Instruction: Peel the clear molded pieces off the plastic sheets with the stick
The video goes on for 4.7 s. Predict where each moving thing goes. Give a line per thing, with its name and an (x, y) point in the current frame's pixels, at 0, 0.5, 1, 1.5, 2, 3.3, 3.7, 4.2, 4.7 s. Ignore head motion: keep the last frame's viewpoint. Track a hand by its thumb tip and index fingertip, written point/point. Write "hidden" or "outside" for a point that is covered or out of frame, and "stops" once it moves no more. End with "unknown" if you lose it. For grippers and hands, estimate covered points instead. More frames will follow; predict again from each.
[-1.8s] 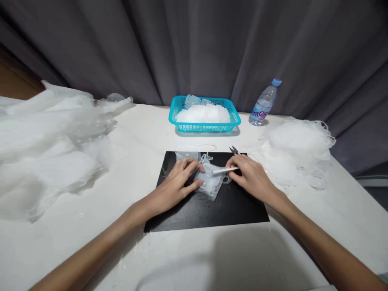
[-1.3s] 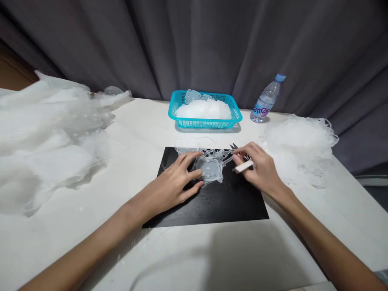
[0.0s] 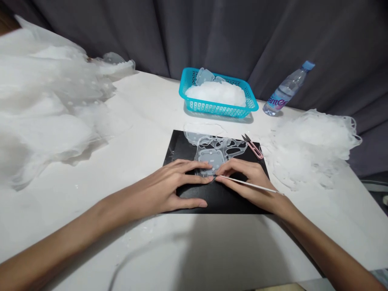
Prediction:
white flat stick: (249, 185) (244, 191) (261, 186) (245, 189) (251, 186) (241, 195) (239, 199) (270, 159) (251, 197)
clear molded piece: (210, 160) (210, 161) (211, 161) (210, 160) (211, 160) (211, 159) (210, 158) (225, 150) (206, 158)
left hand: (203, 205)/(216, 179) (203, 205)/(216, 181) (203, 209)/(214, 181) (202, 211)/(212, 182) (201, 209)/(213, 180) (203, 190)/(214, 179) (213, 171)/(205, 180) (207, 172)/(195, 182) (217, 161)/(217, 176)
right hand: (220, 179)/(219, 179) (217, 181)/(214, 184) (227, 179)/(224, 183) (219, 182)/(214, 184) (225, 182)/(221, 185) (217, 178)/(210, 170) (217, 179)/(211, 172) (240, 145)/(237, 151) (220, 181)/(212, 178)

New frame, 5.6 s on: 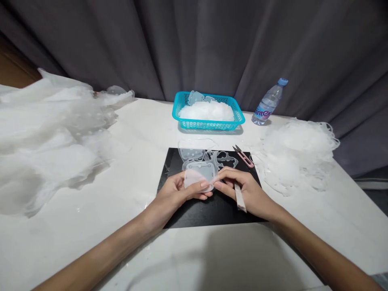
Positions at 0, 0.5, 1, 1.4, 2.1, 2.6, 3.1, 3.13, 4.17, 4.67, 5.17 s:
white flat stick: (239, 196) (236, 195) (248, 197) (243, 203) (248, 192) (211, 183) (207, 167) (207, 167) (224, 180) (234, 154) (217, 174)
clear molded piece: (199, 175) (199, 179) (201, 178) (198, 180) (196, 190) (194, 192) (210, 194) (211, 194) (200, 198) (198, 192) (199, 187)
clear plastic sheet remnant with holes: (209, 158) (210, 158) (211, 158) (208, 159) (209, 169) (199, 163) (205, 172) (205, 172) (202, 167) (209, 167) (204, 166)
left hand: (211, 183)/(209, 182) (212, 189)/(209, 188) (211, 182)/(212, 187) (209, 178)/(211, 181) (212, 194)/(203, 194) (206, 189)/(207, 198) (201, 203)/(211, 201) (201, 203)/(211, 201) (204, 192)/(202, 199) (195, 184)/(196, 188) (193, 180)/(196, 182)
right hand: (215, 185)/(213, 188) (220, 182)/(219, 183) (218, 184)/(217, 187) (217, 186)/(217, 191) (224, 182)/(235, 185) (197, 180)/(197, 183) (212, 167)/(211, 169) (213, 166)/(212, 168) (210, 185)/(210, 189) (227, 152)/(227, 149) (213, 167)/(214, 169)

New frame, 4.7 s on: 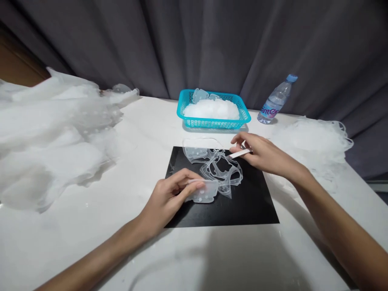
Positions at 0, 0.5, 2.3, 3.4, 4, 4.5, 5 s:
white flat stick: (240, 153) (222, 174) hidden (227, 170) stops
pink thread snips: (249, 155) (249, 155) (249, 155) (238, 158) (214, 181) (215, 184) (214, 185)
clear molded piece: (203, 191) (204, 186) (199, 178) (201, 193) (208, 195) stops
left hand: (201, 183)/(201, 187) (199, 179)/(201, 181) (203, 176)/(198, 175) (212, 186)/(206, 187) (209, 183)/(205, 186) stops
right hand: (233, 151)/(232, 147) (218, 166)/(219, 168) unknown

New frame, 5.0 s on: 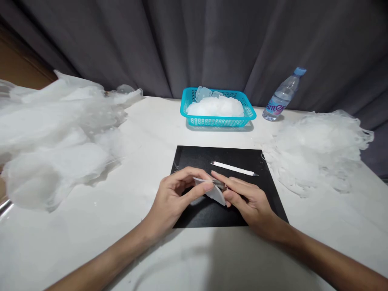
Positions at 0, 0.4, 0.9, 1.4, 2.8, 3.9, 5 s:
pink thread snips: (220, 184) (219, 184) (219, 183) (219, 182) (236, 179) (220, 179) (220, 181)
left hand: (212, 183)/(211, 184) (211, 182)/(210, 183) (212, 182)/(210, 182) (211, 181)/(209, 181) (219, 187)/(214, 186) (213, 185)/(208, 185) (212, 184)/(207, 185)
right hand: (224, 193)/(212, 172) (223, 192)/(211, 171) (222, 190)/(209, 172) (222, 189)/(209, 172) (219, 186)/(220, 190) (225, 185)/(211, 182) (225, 186)/(209, 178)

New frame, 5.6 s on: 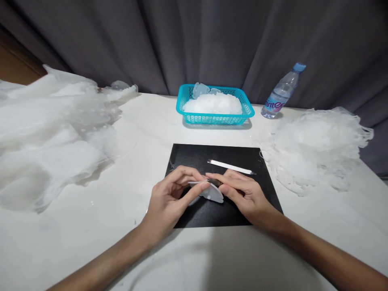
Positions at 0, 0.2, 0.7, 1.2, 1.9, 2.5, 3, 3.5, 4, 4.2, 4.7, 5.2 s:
white flat stick: (231, 167) (231, 167) (231, 167) (231, 167) (231, 167) (231, 167) (224, 160) (223, 160) (224, 161) (224, 161) (225, 161) (233, 156)
pink thread snips: (215, 182) (215, 182) (215, 182) (215, 182) (240, 156) (243, 145) (238, 148) stops
clear molded piece: (210, 192) (210, 192) (210, 191) (210, 192) (213, 192) (203, 186) hidden hidden hidden hidden hidden hidden
clear plastic sheet of molded pieces: hidden hidden hidden hidden hidden hidden hidden (8, 171) (2, 167) outside outside hidden
left hand: (207, 185)/(202, 184) (207, 184)/(202, 184) (206, 185)/(202, 184) (207, 184)/(203, 184) (210, 185)/(206, 185) (205, 175)/(202, 177) (179, 74)/(176, 83) (88, 168)/(91, 159) (20, 123)/(17, 113) outside outside unknown
right hand: (220, 187)/(205, 175) (220, 186)/(205, 175) (220, 186)/(205, 174) (219, 187)/(206, 174) (237, 156)/(229, 146) (242, 145)/(240, 143) (227, 163)/(226, 161) (226, 162)/(227, 165) (227, 163)/(227, 165) (228, 163)/(227, 164) (228, 163)/(227, 165) (235, 157)/(233, 156)

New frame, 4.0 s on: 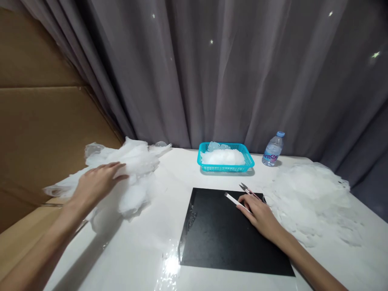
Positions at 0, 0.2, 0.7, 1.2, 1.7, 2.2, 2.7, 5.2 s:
white flat stick: (236, 202) (237, 202) (237, 202) (244, 198) hidden hidden hidden (253, 203)
pink thread snips: (249, 192) (249, 192) (249, 192) (249, 192) hidden hidden hidden (255, 185)
clear plastic sheet of molded pieces: (112, 198) (111, 194) (110, 170) (122, 137) (206, 215) (214, 216) (220, 223) hidden
left hand: (128, 173)/(126, 167) (124, 160)/(119, 164) (127, 123)/(112, 126) (133, 88)/(142, 102) (211, 153)/(215, 163) (194, 165)/(196, 172) (232, 199)/(224, 176) unknown
right hand: (239, 204)/(240, 207) (240, 204)/(240, 206) (240, 204)/(240, 206) (245, 199)/(245, 199) (225, 182)/(218, 179) (227, 174)/(223, 182) (227, 178)/(224, 183) (259, 186)/(257, 188)

